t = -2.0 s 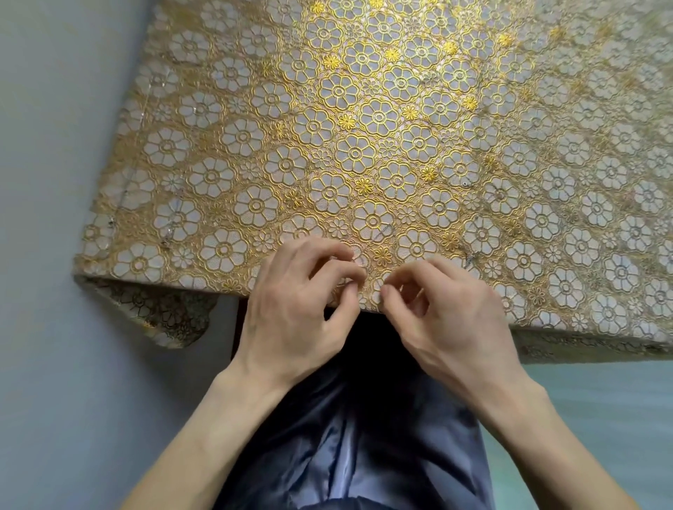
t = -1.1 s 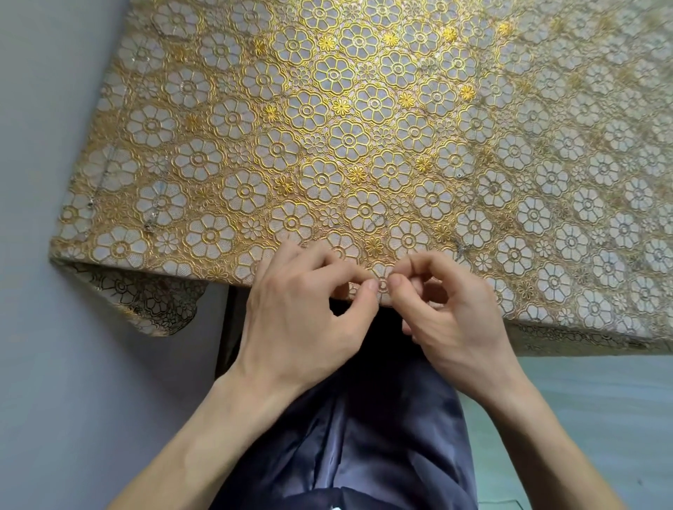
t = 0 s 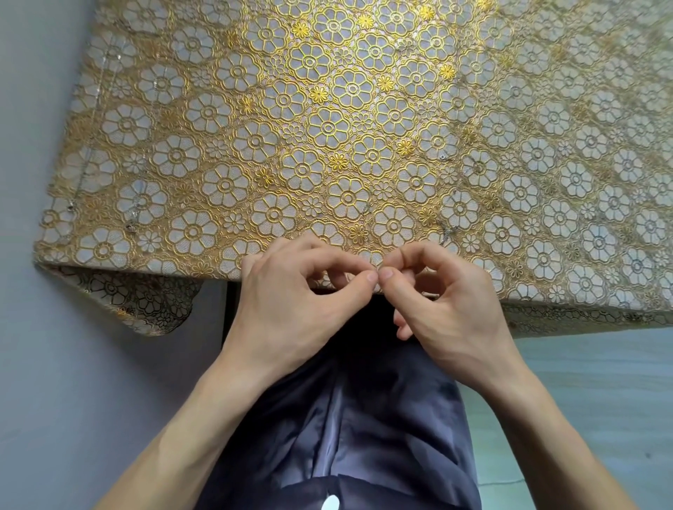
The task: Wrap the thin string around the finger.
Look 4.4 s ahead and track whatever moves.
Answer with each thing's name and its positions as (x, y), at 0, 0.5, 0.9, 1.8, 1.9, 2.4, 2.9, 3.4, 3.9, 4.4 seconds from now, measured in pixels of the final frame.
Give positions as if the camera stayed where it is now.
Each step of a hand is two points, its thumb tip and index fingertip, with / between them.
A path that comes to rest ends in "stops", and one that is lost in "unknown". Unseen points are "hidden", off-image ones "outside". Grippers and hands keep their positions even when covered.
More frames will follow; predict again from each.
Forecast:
thin silver necklace chain: (377, 276) (379, 279) (380, 282) (382, 278) (382, 273) (385, 269) (392, 277) (395, 280) (394, 275) (392, 287)
left hand: (384, 268)/(384, 247) (384, 271)/(380, 253) (390, 275)/(383, 252) (386, 275)/(379, 275) (384, 272)/(376, 272) (388, 267)/(381, 266) (395, 276)/(395, 268) (399, 280)/(392, 276) (392, 274)/(390, 274) (392, 285)/(386, 281)
right hand: (381, 273)/(382, 270) (384, 280)/(384, 281) (385, 281)/(390, 284) (387, 277)/(387, 282) (387, 273)/(388, 278) (389, 268)/(389, 275) (397, 277)/(398, 282) (394, 274)/(398, 287) (399, 274)/(399, 282) (394, 288)/(397, 293)

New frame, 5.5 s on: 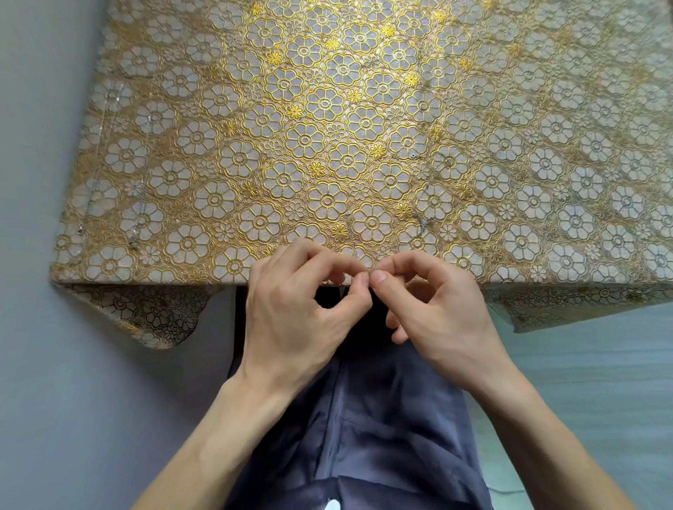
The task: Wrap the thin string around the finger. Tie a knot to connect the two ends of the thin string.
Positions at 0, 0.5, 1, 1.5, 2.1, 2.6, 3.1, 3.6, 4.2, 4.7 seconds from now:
thin silver necklace chain: (369, 274) (369, 274) (367, 280) (370, 277) (368, 276) (341, 286) (346, 292) (342, 299) (345, 230) (339, 208)
left hand: (365, 273)/(360, 270) (365, 271)/(363, 268) (363, 272)/(357, 274) (364, 270)/(363, 271) (367, 274)/(367, 273) (339, 261)/(341, 245) (348, 261)/(349, 258) (341, 259)/(337, 260) (342, 181)/(343, 180) (330, 190)/(329, 178)
right hand: (372, 276)/(372, 282) (374, 271)/(375, 274) (371, 278)/(374, 273) (375, 275)/(376, 272) (375, 277)/(375, 276) (370, 285)/(375, 270) (374, 284)/(382, 273) (353, 297)/(363, 259) (356, 235)/(350, 231) (364, 233)/(354, 226)

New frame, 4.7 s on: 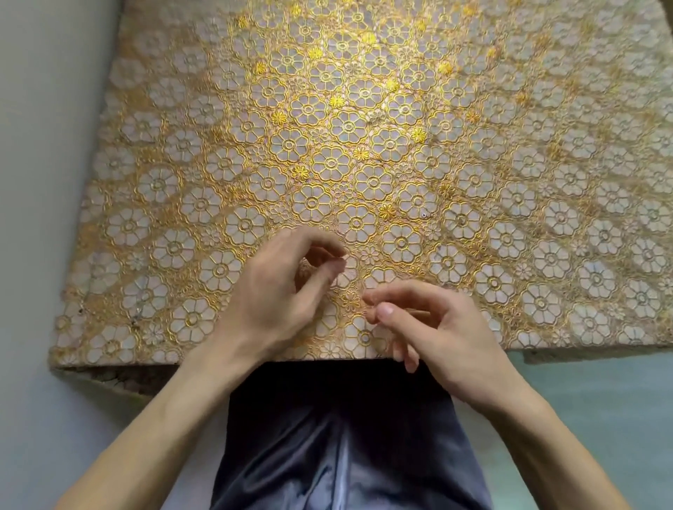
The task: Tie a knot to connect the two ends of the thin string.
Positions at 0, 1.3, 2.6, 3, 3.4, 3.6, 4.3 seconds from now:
thin silver necklace chain: (350, 282) (367, 315) (373, 324) stops
left hand: (340, 264)/(339, 251) (370, 313)/(372, 314) (367, 319)/(364, 319) (371, 324)/(366, 320) stops
right hand: (377, 308)/(367, 303) (378, 315)/(369, 311) (378, 323)/(383, 324) stops

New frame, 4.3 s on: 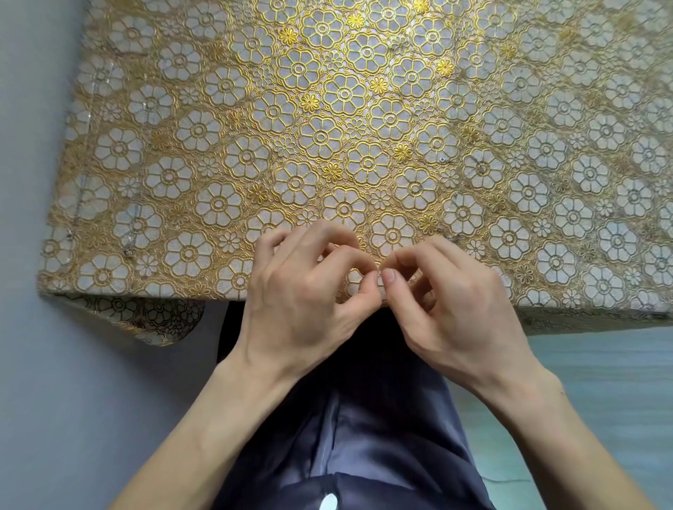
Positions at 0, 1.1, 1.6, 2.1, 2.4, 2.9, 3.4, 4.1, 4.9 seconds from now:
left hand: (375, 268)/(368, 265) (384, 274)/(376, 272) (381, 275)/(376, 272) (380, 278)/(375, 275) (382, 276)/(375, 275) (389, 276)/(386, 274) (389, 274)/(385, 275) (386, 278)/(384, 277) (386, 280)/(385, 281)
right hand: (388, 269)/(389, 269) (390, 276)/(396, 275) (393, 273)/(396, 270) (391, 277)/(392, 275) (394, 274)/(397, 278) (394, 272)/(396, 278) (392, 273)/(394, 281) (391, 277)/(397, 286) (388, 280)/(393, 286)

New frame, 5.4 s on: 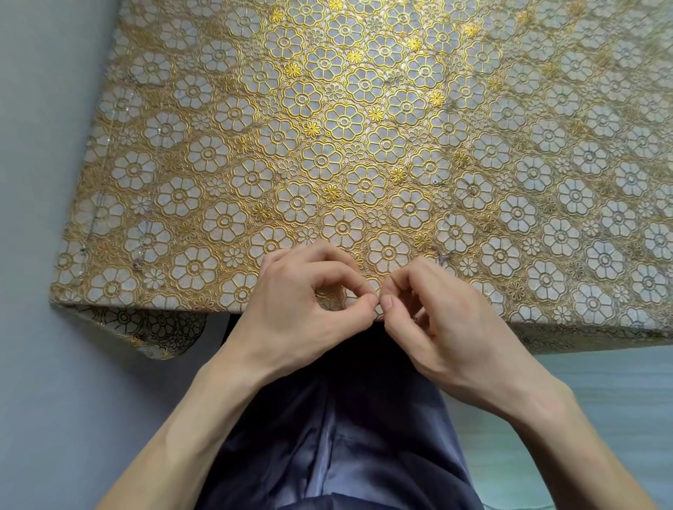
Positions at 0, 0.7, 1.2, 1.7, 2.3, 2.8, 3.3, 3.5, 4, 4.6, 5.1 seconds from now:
thin silver necklace chain: (380, 299) (380, 288) (379, 294) (383, 287) (383, 289) (384, 284) (385, 284) (386, 281) (381, 295) (382, 290) (383, 288)
left hand: (383, 296)/(379, 297) (381, 281)/(375, 288) (384, 287)/(381, 292) (385, 280)/(380, 283) (379, 284)/(373, 283) (385, 282)/(384, 279) (383, 278)/(384, 279) (380, 276)/(379, 269) (381, 290)/(381, 290) (383, 285)/(381, 282) (382, 286)/(380, 283)
right hand: (383, 298)/(386, 300) (387, 287)/(394, 290) (383, 292)/(386, 292) (392, 284)/(393, 286) (388, 288)/(387, 293) (388, 284)/(390, 294) (390, 282)/(389, 292) (390, 282)/(390, 290) (386, 290)/(391, 286) (391, 288)/(392, 290) (390, 287)/(393, 287)

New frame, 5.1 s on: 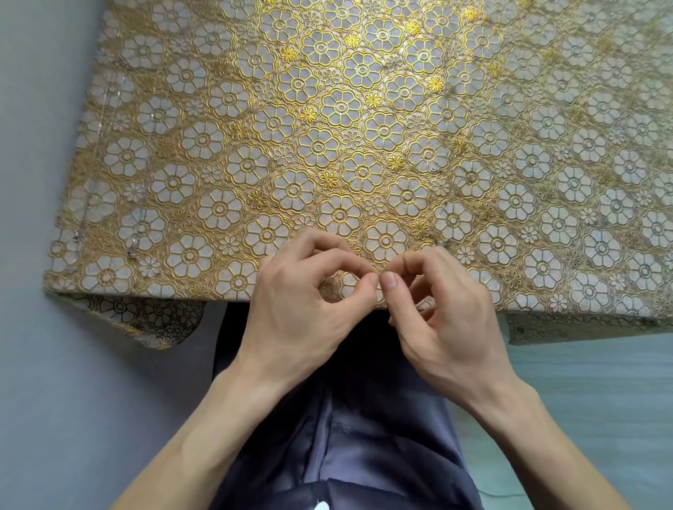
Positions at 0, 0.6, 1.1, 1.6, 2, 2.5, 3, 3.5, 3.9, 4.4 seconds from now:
thin silver necklace chain: (380, 276) (379, 281) (381, 278) (382, 280) (382, 283) (383, 280) (383, 288) (384, 289) (384, 291) (382, 296)
left hand: (379, 273)/(377, 270) (380, 276)/(374, 275) (383, 277)/(379, 275) (380, 278)/(378, 279) (383, 280)/(380, 281) (379, 275)/(377, 278) (381, 284)/(379, 285) (385, 285)/(383, 289) (382, 289)/(379, 294) (378, 293)/(381, 296)
right hand: (387, 274)/(390, 275) (383, 279)/(388, 279) (385, 278)/(390, 278) (387, 277)/(391, 280) (388, 280)/(392, 283) (388, 277)/(395, 286) (387, 282)/(390, 286) (389, 285)/(393, 287) (389, 285)/(392, 289) (388, 293)/(393, 296)

